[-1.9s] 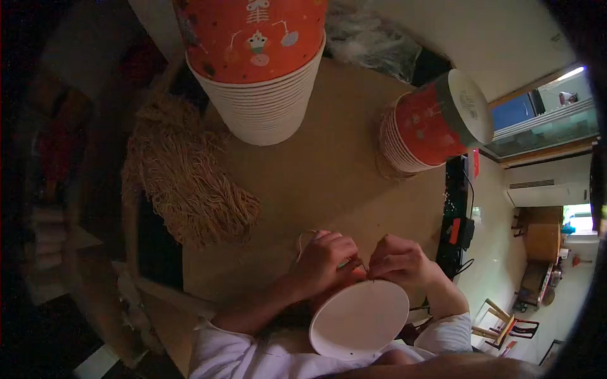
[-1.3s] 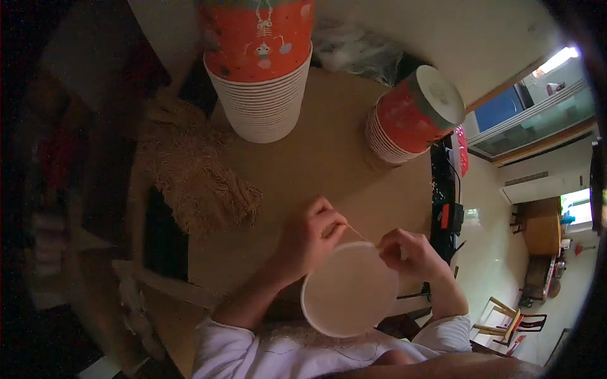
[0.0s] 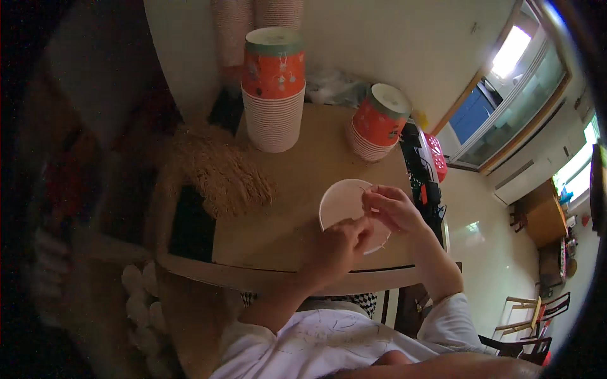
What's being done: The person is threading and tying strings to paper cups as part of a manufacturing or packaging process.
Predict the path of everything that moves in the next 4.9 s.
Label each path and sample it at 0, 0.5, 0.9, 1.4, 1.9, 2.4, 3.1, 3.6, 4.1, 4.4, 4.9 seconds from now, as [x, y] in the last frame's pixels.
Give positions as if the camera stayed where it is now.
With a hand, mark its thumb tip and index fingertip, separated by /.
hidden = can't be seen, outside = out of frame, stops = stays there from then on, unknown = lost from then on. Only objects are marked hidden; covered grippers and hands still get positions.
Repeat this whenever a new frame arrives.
piece of tan twine: [370, 210] [371, 238] [366, 229] [363, 230] [361, 226] [363, 221] [365, 221] [358, 208] [351, 202] [352, 226] [351, 231]
left hand: [365, 235]/[365, 231] [361, 243]/[360, 238] [361, 230]/[353, 219] [358, 231]/[352, 223] [357, 232]/[352, 221] [363, 245]/[358, 236] [367, 251]/[363, 241] [352, 204]/[351, 201] [345, 192]/[341, 195] [327, 184]/[335, 179] [328, 201]/[337, 193]
right hand: [370, 194]/[365, 198] [385, 176]/[375, 185] [361, 215]/[359, 228] [361, 216]/[358, 222] [362, 219]/[361, 217] [369, 205]/[371, 197] [371, 199]/[371, 190] [361, 206]/[365, 198] [352, 199]/[355, 200] [346, 195]/[343, 199] [344, 201]/[340, 200]

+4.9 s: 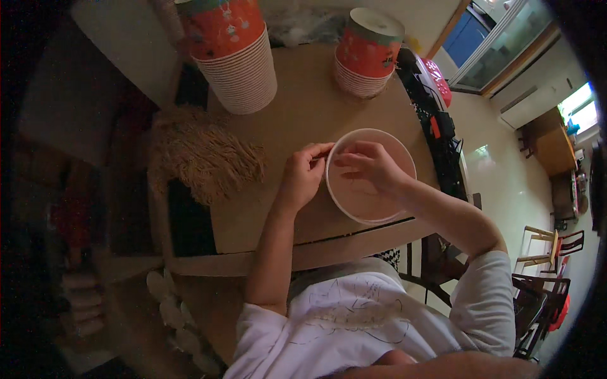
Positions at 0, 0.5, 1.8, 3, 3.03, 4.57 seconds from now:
orange paper cup with white interior: [370, 176] [371, 177] [378, 167] [366, 200] [367, 200] [362, 197]
piece of tan twine: [358, 188] [356, 187] [333, 157] [355, 149] [355, 149] [348, 160]
left hand: [323, 157]/[333, 145] [324, 160]/[333, 148] [322, 162]/[324, 160] [355, 157]/[354, 160] [355, 159]/[354, 161] [341, 169]/[340, 163]
right hand: [343, 154]/[338, 152] [340, 159]/[336, 162] [323, 197]/[315, 187] [362, 135]/[359, 131] [361, 135]/[358, 128] [346, 150]/[345, 147]

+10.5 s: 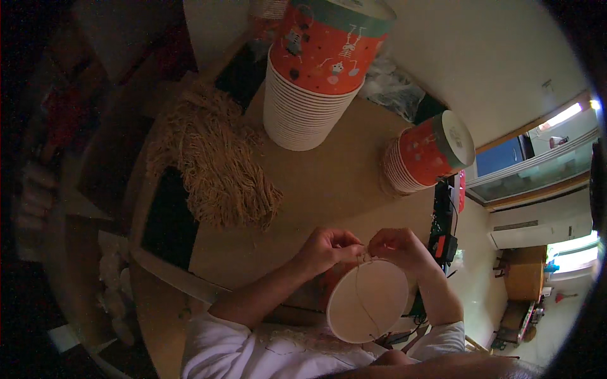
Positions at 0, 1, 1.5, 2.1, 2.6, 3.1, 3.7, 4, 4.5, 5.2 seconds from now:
left hand: [357, 249]/[358, 247] [363, 244]/[364, 251] [357, 246]/[362, 248] [359, 251]/[358, 247] [357, 244]/[356, 236] [358, 242]/[356, 238] [353, 240]/[352, 237] [354, 243]/[350, 238] [356, 245]/[355, 234] [355, 245]/[355, 239]

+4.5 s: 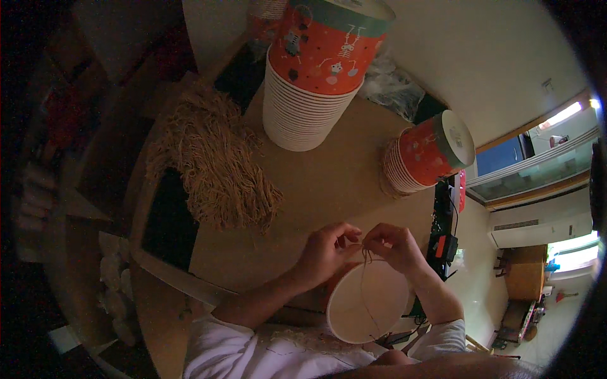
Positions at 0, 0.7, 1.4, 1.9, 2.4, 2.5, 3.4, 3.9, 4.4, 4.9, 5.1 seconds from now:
left hand: [357, 246]/[355, 234] [356, 245]/[356, 239] [352, 243]/[354, 238] [351, 246]/[351, 241] [350, 250]/[353, 247] [350, 250]/[353, 247] [354, 246]/[356, 242] [355, 246]/[357, 243] [351, 240]/[354, 238] [362, 255]/[359, 245] [360, 256]/[357, 248]

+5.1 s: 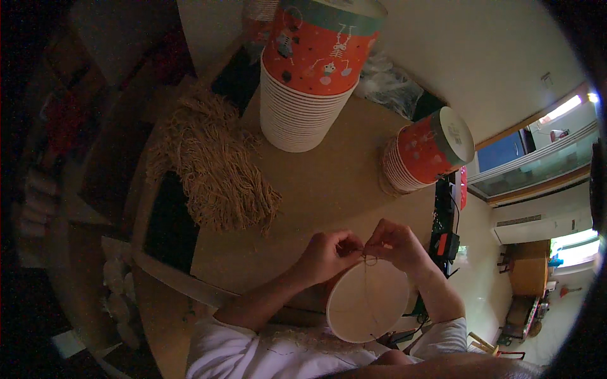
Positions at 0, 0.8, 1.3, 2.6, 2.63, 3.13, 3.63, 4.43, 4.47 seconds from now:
left hand: [360, 255]/[357, 247] [353, 249]/[353, 241] [349, 241]/[349, 238] [357, 256]/[353, 247] [356, 256]/[352, 248] [353, 255]/[351, 247] [352, 251]/[349, 243] [361, 253]/[358, 246] [361, 253]/[358, 247]

